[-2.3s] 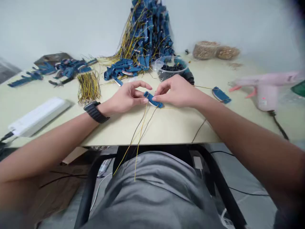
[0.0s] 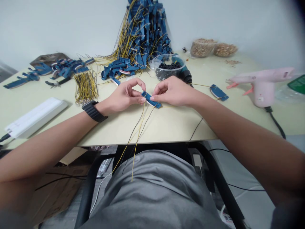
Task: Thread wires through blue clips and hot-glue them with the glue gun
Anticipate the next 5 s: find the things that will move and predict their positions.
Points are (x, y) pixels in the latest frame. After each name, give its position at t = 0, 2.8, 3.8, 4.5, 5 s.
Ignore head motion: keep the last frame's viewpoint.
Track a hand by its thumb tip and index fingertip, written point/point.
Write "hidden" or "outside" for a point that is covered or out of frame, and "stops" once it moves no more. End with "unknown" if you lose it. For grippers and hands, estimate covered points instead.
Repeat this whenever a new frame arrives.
pink hot glue gun: (263, 82) (198, 55) (176, 73) stops
left hand: (151, 106)/(141, 92) (148, 99)/(145, 94) (150, 101)/(148, 95) stops
right hand: (145, 105)/(154, 100) (180, 78)/(175, 82) (168, 91)/(169, 94) (160, 94)/(168, 93) (160, 96)/(171, 92)

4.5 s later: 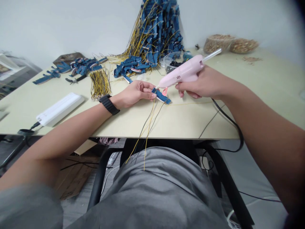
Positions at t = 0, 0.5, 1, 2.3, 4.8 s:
right hand: (171, 92)/(179, 90) (171, 94)/(182, 89) (177, 94)/(186, 93) (179, 92)/(184, 93) unknown

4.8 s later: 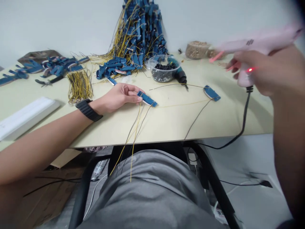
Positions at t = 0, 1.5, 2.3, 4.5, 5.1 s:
blue clip with wires: (147, 99) (144, 94) (145, 95) (132, 78) (138, 87)
blue clip with wires: (212, 94) (214, 92) (216, 85) hidden hidden
left hand: (146, 101)/(144, 96) (144, 97)/(140, 90) (144, 97)/(140, 91) (130, 79)/(130, 78) (136, 89)/(133, 86)

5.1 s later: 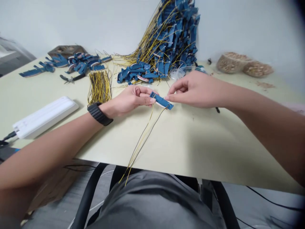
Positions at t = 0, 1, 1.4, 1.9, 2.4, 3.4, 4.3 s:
blue clip with wires: (162, 101) (211, 101) (233, 112) (235, 119) (243, 123) hidden (258, 129)
left hand: (160, 106)/(156, 99) (205, 101)/(208, 93) (231, 115)/(230, 104) (225, 117)/(233, 104) (226, 133)/(223, 125) unknown
right hand: (165, 100)/(171, 103) (210, 102)/(219, 105) (224, 112)/(239, 116) (239, 121)/(245, 125) (249, 127)/(259, 130) (218, 93)/(236, 100) (180, 103)/(186, 107)

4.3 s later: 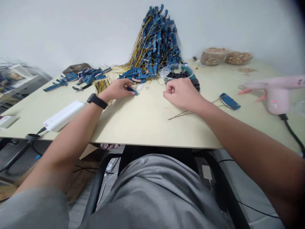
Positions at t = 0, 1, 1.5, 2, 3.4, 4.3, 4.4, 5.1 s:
blue clip: (132, 90) (150, 101) (150, 101) (150, 101) (149, 100) (156, 105) stops
yellow and black wire pair: hidden hidden (85, 56) hidden (120, 125) (147, 102) stops
left hand: (135, 95)/(135, 86) (111, 100)/(112, 100) (103, 32)/(91, 37) unknown
right hand: (168, 94)/(171, 95) (165, 98)/(171, 99) (166, 99)/(170, 99) (167, 97)/(170, 98) (154, 98)/(156, 100) (157, 98)/(157, 100) (156, 98)/(157, 100) (159, 99)/(156, 101)

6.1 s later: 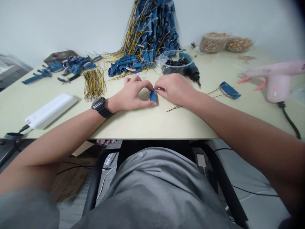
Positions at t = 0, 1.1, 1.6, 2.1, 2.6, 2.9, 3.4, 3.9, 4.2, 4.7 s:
yellow and black wire pair: (143, 95) (143, 94) (142, 95) (142, 95) (142, 95) (142, 95) (142, 95) (143, 92) (126, 103) (128, 103)
left hand: (158, 107)/(152, 94) (158, 109)/(150, 95) (158, 108)/(154, 91) (157, 107)/(153, 93) (157, 108)/(152, 94) (157, 107)/(152, 94) (156, 107)/(152, 94) (161, 106)/(155, 89) (158, 89)/(150, 80) (113, 92)/(107, 90)
right hand: (155, 91)/(155, 94) (159, 90)/(155, 94) (159, 90)/(155, 94) (159, 89)/(155, 94) (159, 90)/(154, 94) (158, 91)/(154, 94) (159, 90)/(154, 94) (160, 87)/(157, 90) (160, 85)/(159, 89) (159, 88)/(158, 92)

